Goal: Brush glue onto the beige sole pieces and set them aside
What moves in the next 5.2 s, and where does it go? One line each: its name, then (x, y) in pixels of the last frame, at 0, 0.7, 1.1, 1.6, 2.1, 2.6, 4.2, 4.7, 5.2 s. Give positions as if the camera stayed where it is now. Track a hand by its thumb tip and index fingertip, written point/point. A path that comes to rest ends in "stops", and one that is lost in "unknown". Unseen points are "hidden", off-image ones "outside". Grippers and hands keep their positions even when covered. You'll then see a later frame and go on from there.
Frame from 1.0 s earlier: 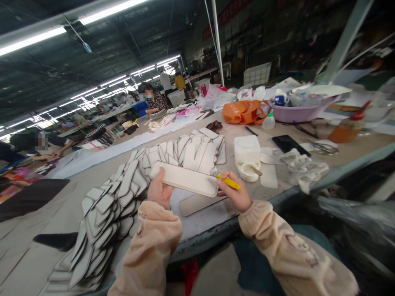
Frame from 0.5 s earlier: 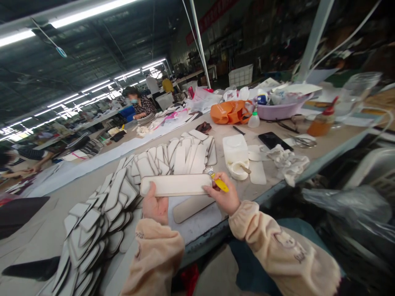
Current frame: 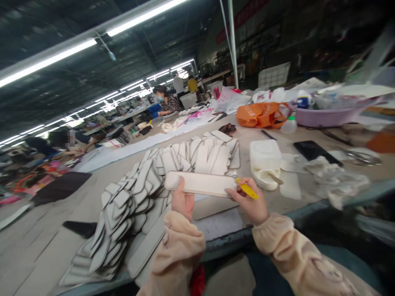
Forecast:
long beige sole piece with rounded ends: (201, 184) (197, 187) (200, 188) (199, 191) (188, 190) (190, 193) (193, 206) (194, 215) (177, 224)
yellow-handled glue brush: (245, 187) (242, 188) (243, 187) (247, 187) (247, 187) (244, 188) (239, 199) (237, 204) (233, 202)
right hand: (228, 191)/(239, 186) (228, 189)/(238, 185) (230, 189)/(239, 185) (238, 185)/(242, 185) (236, 187)/(243, 185) (231, 191)/(239, 187) (225, 206)/(234, 196) (223, 212)/(232, 200) (223, 209)/(230, 201)

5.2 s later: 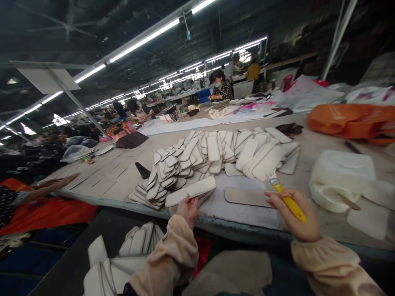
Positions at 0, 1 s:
long beige sole piece with rounded ends: (218, 194) (189, 195)
yellow-handled glue brush: (287, 199) (264, 189)
right hand: (274, 199)/(281, 197) (264, 183)/(257, 187)

